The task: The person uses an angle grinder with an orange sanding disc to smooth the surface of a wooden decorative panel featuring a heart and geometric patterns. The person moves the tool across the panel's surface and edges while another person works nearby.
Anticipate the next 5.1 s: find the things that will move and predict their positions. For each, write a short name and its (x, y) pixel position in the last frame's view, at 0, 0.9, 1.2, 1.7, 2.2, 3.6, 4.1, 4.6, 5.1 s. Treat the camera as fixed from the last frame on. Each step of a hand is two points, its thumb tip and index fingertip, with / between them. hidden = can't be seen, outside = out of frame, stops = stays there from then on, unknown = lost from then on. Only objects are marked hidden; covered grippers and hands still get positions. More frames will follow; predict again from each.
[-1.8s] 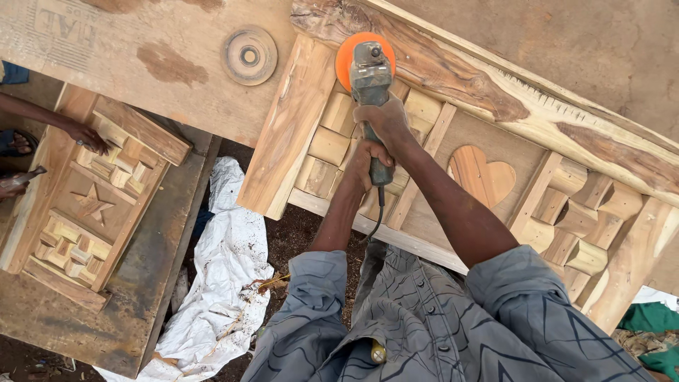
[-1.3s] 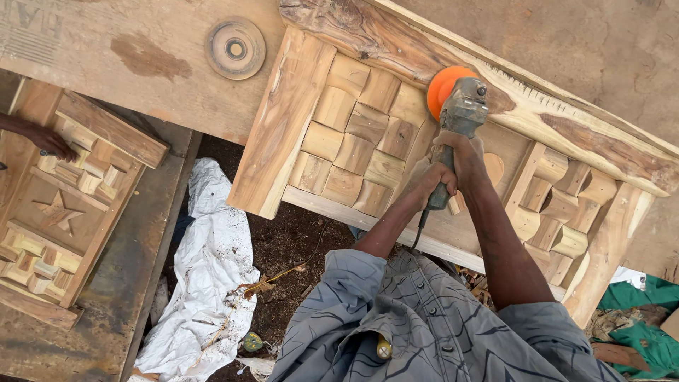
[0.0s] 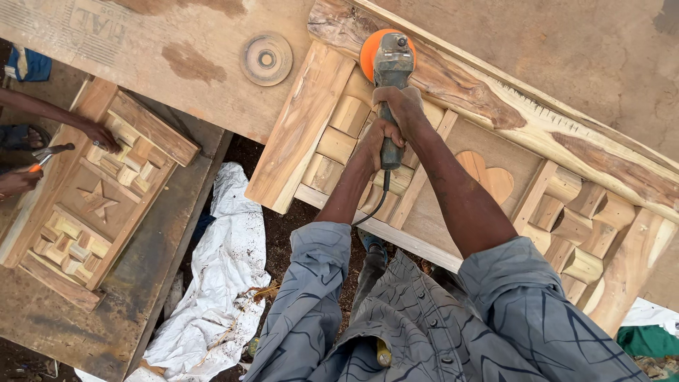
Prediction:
angle grinder with orange sanding disc: (392, 79) (367, 72) (269, 21) (326, 28) (372, 76) (365, 141) (403, 169) (566, 250) (431, 141)
left hand: (398, 139)/(395, 139) (375, 127)/(372, 131) (289, 80)/(291, 81) (340, 87)/(342, 87) (384, 132)/(382, 131) (368, 200)/(366, 198) (400, 225)/(401, 222) (536, 290)/(533, 294) (427, 184)/(427, 194)
right hand: (379, 96)/(383, 106) (354, 89)/(358, 94) (257, 41)/(269, 52) (314, 46)/(323, 55) (361, 95)/(365, 100) (352, 160)/(360, 152) (391, 188)/(397, 177) (545, 256)/(539, 254) (417, 156)/(418, 161)

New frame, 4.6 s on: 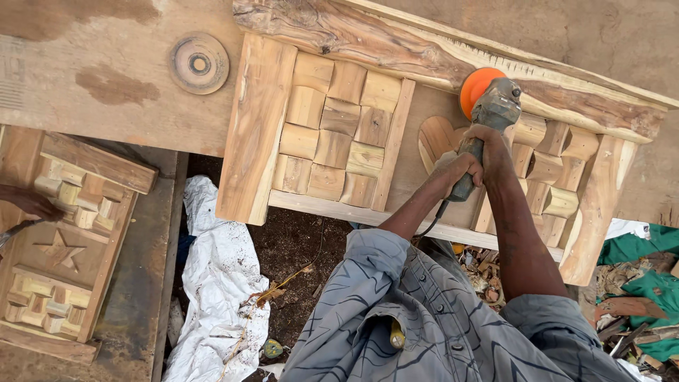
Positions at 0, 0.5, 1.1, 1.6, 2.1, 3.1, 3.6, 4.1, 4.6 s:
angle grinder with orange sanding disc: (489, 119) (321, 41) outside (208, 5) (222, 10) (285, 15) (332, 30) (335, 36) (329, 45)
left hand: (474, 170)/(472, 176) (338, 93)/(341, 103) (222, 69)/(224, 67) (253, 73)/(255, 76) (265, 79)/(267, 79) (315, 82)/(317, 84) (355, 97)/(357, 100) (357, 102)/(357, 103) (349, 109)/(349, 111)
right hand: (467, 130)/(464, 131) (306, 60)/(312, 66) (159, 21)/(176, 32) (197, 31)/(209, 38) (214, 36)/(225, 41) (276, 40)/(283, 42) (322, 53)/(327, 53) (325, 57)/(330, 60) (316, 65)/(322, 67)

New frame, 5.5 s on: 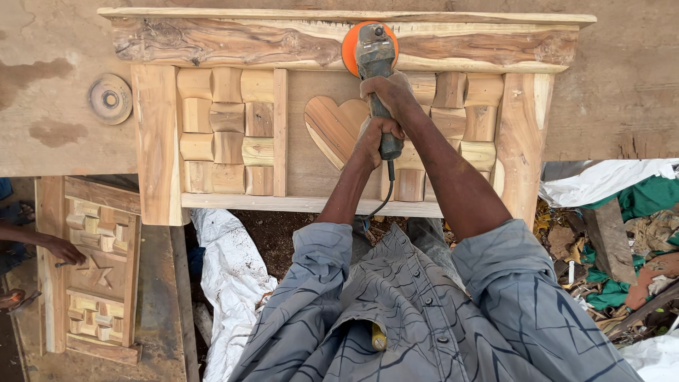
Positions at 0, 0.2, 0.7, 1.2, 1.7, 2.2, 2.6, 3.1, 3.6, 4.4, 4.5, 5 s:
angle grinder with orange sanding disc: (377, 70) (394, 75) (439, 78) (482, 85) (545, 86) (520, 123) (491, 113) (525, 104) (542, 103) (510, 125) (470, 125) (567, 149)
left hand: (397, 130)/(397, 132) (409, 133)/(410, 136) (449, 139)/(449, 140) (482, 147)/(482, 152) (525, 149)/(524, 158) (503, 183)/(504, 191) (488, 174)/(491, 182) (517, 164)/(519, 173) (530, 168)/(530, 177) (504, 186)/(506, 196) (473, 187)/(475, 189) (548, 203)/(547, 214)
right hand: (368, 94)/(372, 93) (383, 94)/(386, 94) (430, 95)/(430, 97) (473, 99)/(472, 100) (535, 99)/(529, 102) (514, 133)/(512, 132) (491, 127)/(490, 116) (526, 115)/(523, 114) (540, 115)/(534, 121) (508, 136)/(507, 130) (470, 139)/(468, 129) (566, 154)/(561, 155)

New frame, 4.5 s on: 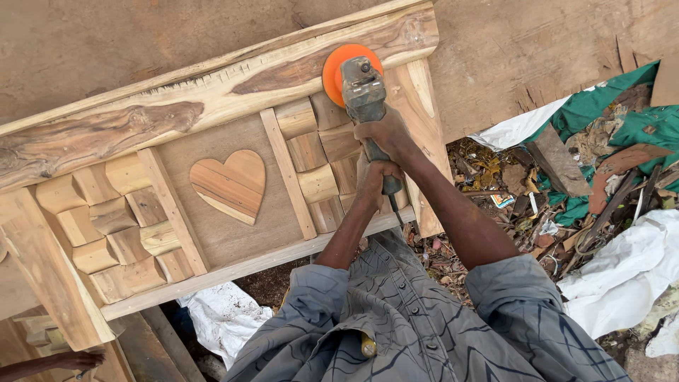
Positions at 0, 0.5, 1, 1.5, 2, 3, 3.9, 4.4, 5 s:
angle grinder with orange sanding disc: (367, 109) (470, 111) (339, 150) (442, 117) (340, 131) (476, 95) (473, 113) (388, 117) (206, 111)
left hand: (393, 169)/(397, 170) (472, 165)/(473, 177) (376, 205)/(378, 201) (454, 172)/(456, 184) (379, 184)/(385, 184) (489, 152)/(492, 165) (492, 164)/(493, 179) (418, 167)/(424, 177) (266, 150)/(276, 157)
right hand: (360, 131)/(360, 119) (459, 124)/(457, 124) (336, 172)/(341, 148) (426, 133)/(426, 128) (336, 156)/(338, 136) (468, 115)/(466, 112) (462, 133)/(459, 131) (370, 148)/(369, 145) (184, 147)/(190, 142)

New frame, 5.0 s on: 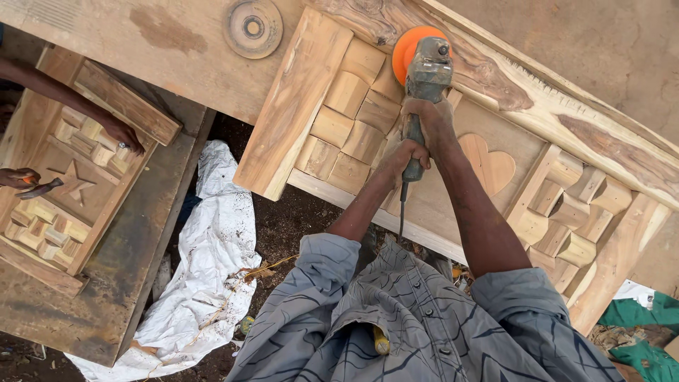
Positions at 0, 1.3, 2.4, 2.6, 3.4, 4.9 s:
angle grinder with orange sanding disc: (424, 90) (399, 11) (482, 141) (409, 89) (426, 94) (290, 76)
left hand: (418, 150)/(421, 162) (409, 81)/(409, 87) (471, 186)/(473, 201) (412, 147)/(413, 159) (431, 153)/(434, 164) (327, 114)/(334, 122)
right hand: (407, 107)/(409, 105) (387, 35)/(389, 42) (464, 155)/(463, 154) (391, 109)/(394, 107) (407, 110)/(408, 110) (275, 95)/(281, 96)

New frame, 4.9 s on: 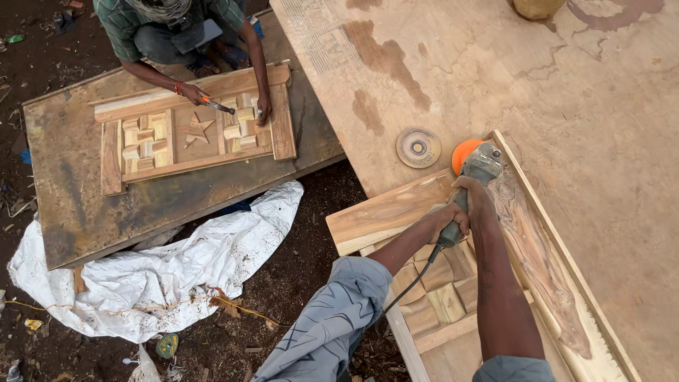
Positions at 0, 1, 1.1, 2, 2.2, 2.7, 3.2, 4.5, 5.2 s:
angle grinder with orange sanding disc: (474, 177) (547, 269) (533, 219) outside outside (519, 200) (531, 326) (575, 315) outside
left hand: (465, 219)/(466, 229) (499, 298)/(492, 310) (489, 259)/(484, 264) outside outside (481, 244)/(480, 244) (474, 352)/(470, 357) (523, 350)/(521, 348) outside
right hand: (461, 180)/(460, 183) (531, 267)/(528, 267) (515, 220)/(516, 221) outside/(549, 381) (548, 377)/(545, 374) (499, 202)/(508, 203) (524, 324)/(523, 321) (561, 316)/(561, 313) outside

